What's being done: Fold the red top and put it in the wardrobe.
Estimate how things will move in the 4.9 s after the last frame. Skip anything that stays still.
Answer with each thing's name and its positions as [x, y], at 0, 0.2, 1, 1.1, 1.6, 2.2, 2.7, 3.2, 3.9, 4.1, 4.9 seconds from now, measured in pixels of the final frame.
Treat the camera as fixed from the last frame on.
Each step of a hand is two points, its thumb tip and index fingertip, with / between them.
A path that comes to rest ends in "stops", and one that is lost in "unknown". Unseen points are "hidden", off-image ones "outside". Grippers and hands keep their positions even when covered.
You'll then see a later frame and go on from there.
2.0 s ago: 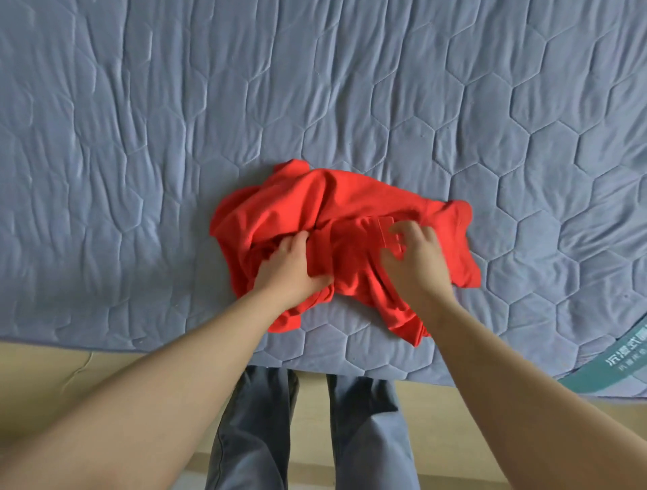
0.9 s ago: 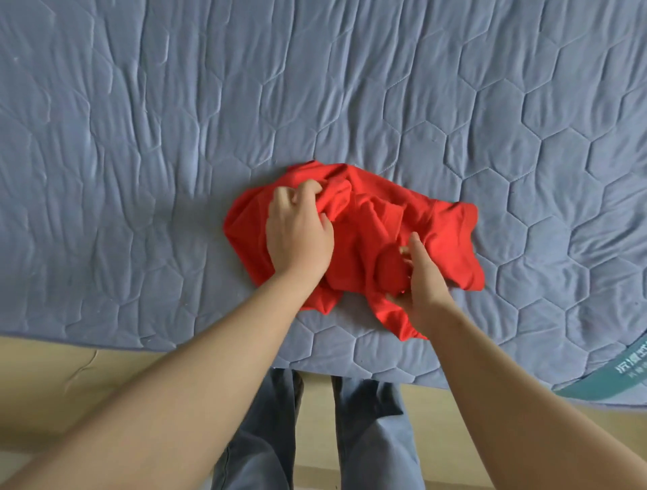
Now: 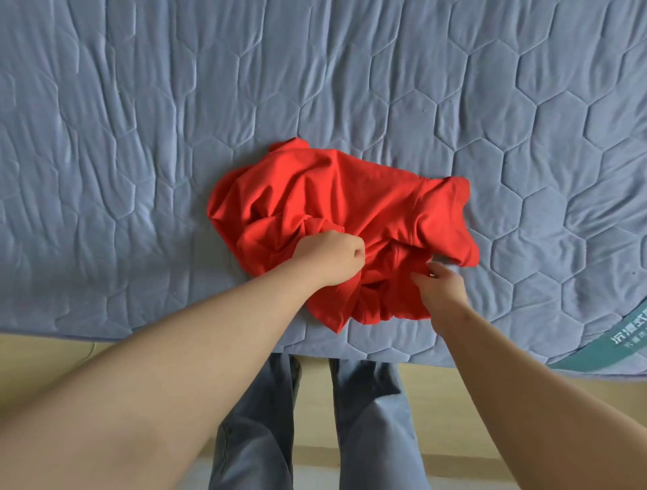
red polo shirt: [342, 222] [342, 217] [328, 217] [321, 235] hidden hidden hidden hidden hidden hidden hidden
left hand: [360, 248]/[362, 251] [373, 256]/[373, 250] [330, 272]/[337, 250] [292, 249]/[309, 246] unknown
right hand: [409, 273]/[411, 269] [393, 263]/[383, 252] [387, 253]/[387, 234] [383, 259]/[383, 233] unknown

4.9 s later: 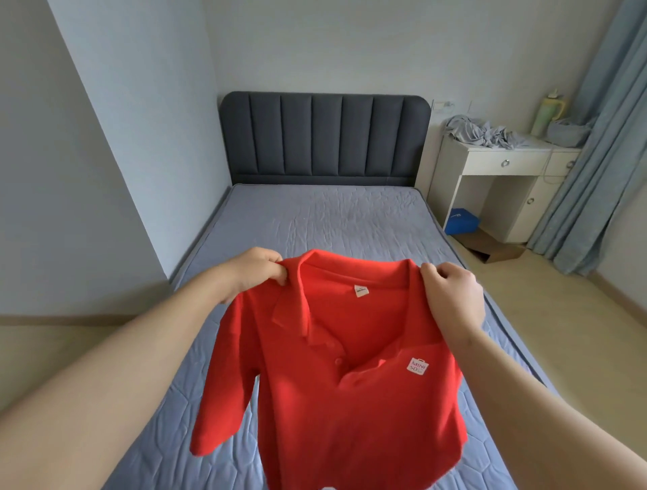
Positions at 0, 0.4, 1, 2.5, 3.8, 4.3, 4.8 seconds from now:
red polo shirt: [344, 389] [345, 418] [343, 377] [344, 407] [352, 403] stops
left hand: [284, 281]/[283, 279] [274, 334]/[285, 336] [302, 296]/[303, 292] outside outside/[389, 489] outside/[389, 483] outside
right hand: [430, 266]/[434, 286] [401, 355]/[400, 362] [387, 308]/[381, 303] outside outside [404, 489]/[414, 465] outside

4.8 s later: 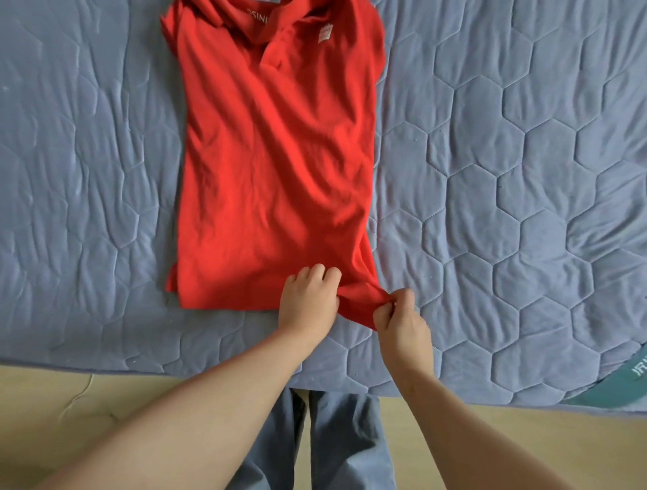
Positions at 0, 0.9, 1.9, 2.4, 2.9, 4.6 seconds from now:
red polo shirt: [276, 157] [294, 169] [273, 181] [274, 178] [277, 183] [261, 258]
left hand: [319, 317]/[326, 300] [206, 292]/[210, 264] [161, 301]/[148, 296] [221, 286]/[226, 289] [234, 284]/[242, 286] [156, 248]/[166, 246]
right hand: [384, 303]/[387, 306] [334, 311]/[333, 309] [300, 305]/[303, 316] [356, 286]/[347, 292] [357, 288]/[348, 288] [322, 274]/[313, 277]

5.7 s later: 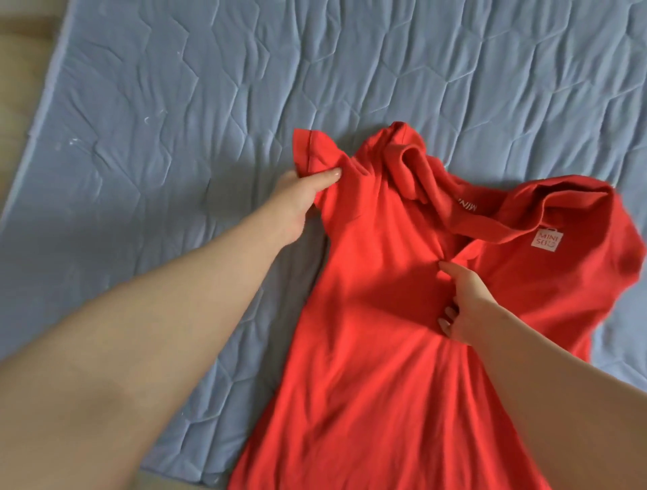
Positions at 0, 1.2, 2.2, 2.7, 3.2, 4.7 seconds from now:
red polo shirt: [420, 333] [442, 309] [498, 320] [496, 326] [498, 345] [428, 331]
left hand: [342, 176]/[348, 172] [436, 153]/[449, 107] [586, 148]/[564, 143] [563, 145]/[553, 109] outside [273, 231]/[241, 247]
right hand: [433, 259]/[447, 276] [628, 234]/[642, 213] [613, 225]/[599, 244] outside outside [423, 296]/[428, 281]

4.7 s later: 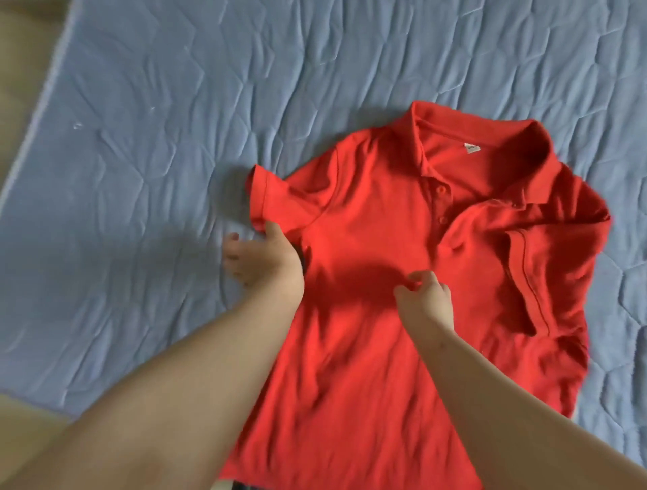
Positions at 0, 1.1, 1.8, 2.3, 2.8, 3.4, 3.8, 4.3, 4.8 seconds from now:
red polo shirt: [404, 318] [410, 324] [389, 335] [369, 319] [379, 318] [472, 340] [509, 324] [521, 341] [507, 356]
left hand: [267, 225]/[237, 239] [326, 271]/[338, 239] [312, 302]/[303, 301] [299, 314]/[292, 311] [295, 350]/[287, 340] [414, 474]/[409, 401] outside/[535, 444] [488, 477]/[466, 437] [409, 476]/[400, 466]
right hand: [401, 287]/[406, 274] [420, 320]/[424, 302] [348, 218]/[357, 219] [320, 212]/[345, 219] [348, 231]/[347, 226] [492, 233]/[475, 206] [590, 249]/[570, 228] [547, 370]/[563, 359] [564, 489]/outside

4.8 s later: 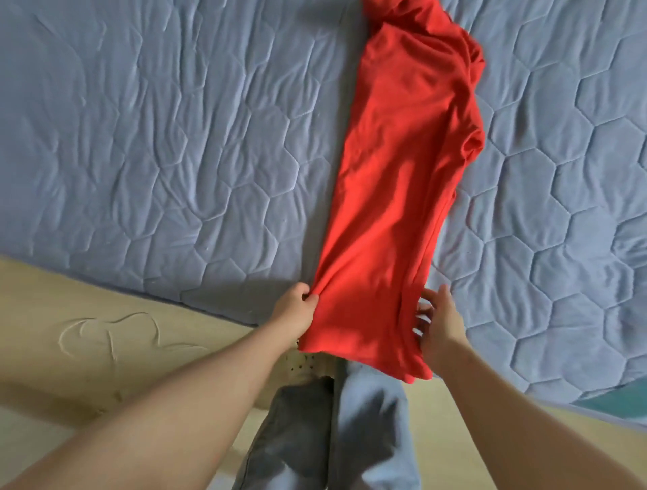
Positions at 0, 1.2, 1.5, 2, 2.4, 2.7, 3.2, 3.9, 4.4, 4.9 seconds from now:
red polo shirt: [394, 187] [391, 200] [388, 200] [387, 205] [388, 213] [383, 214] [375, 349] [396, 281] [401, 229] [400, 224]
left hand: [315, 292]/[312, 291] [309, 302]/[296, 317] [317, 322]/[293, 301] [314, 340]/[300, 314] [317, 323]/[307, 317] [307, 336]/[303, 328] [272, 459]/[271, 454] [327, 310]/[333, 286] [345, 196]/[349, 193] [411, 132]/[409, 95]
right hand: [430, 287]/[410, 293] [365, 313]/[388, 311] [407, 346]/[397, 342] [414, 352]/[409, 337] [383, 346]/[393, 343] [382, 368]/[391, 358] outside [440, 380]/[444, 391] [454, 230]/[457, 230] [457, 221]/[459, 220]

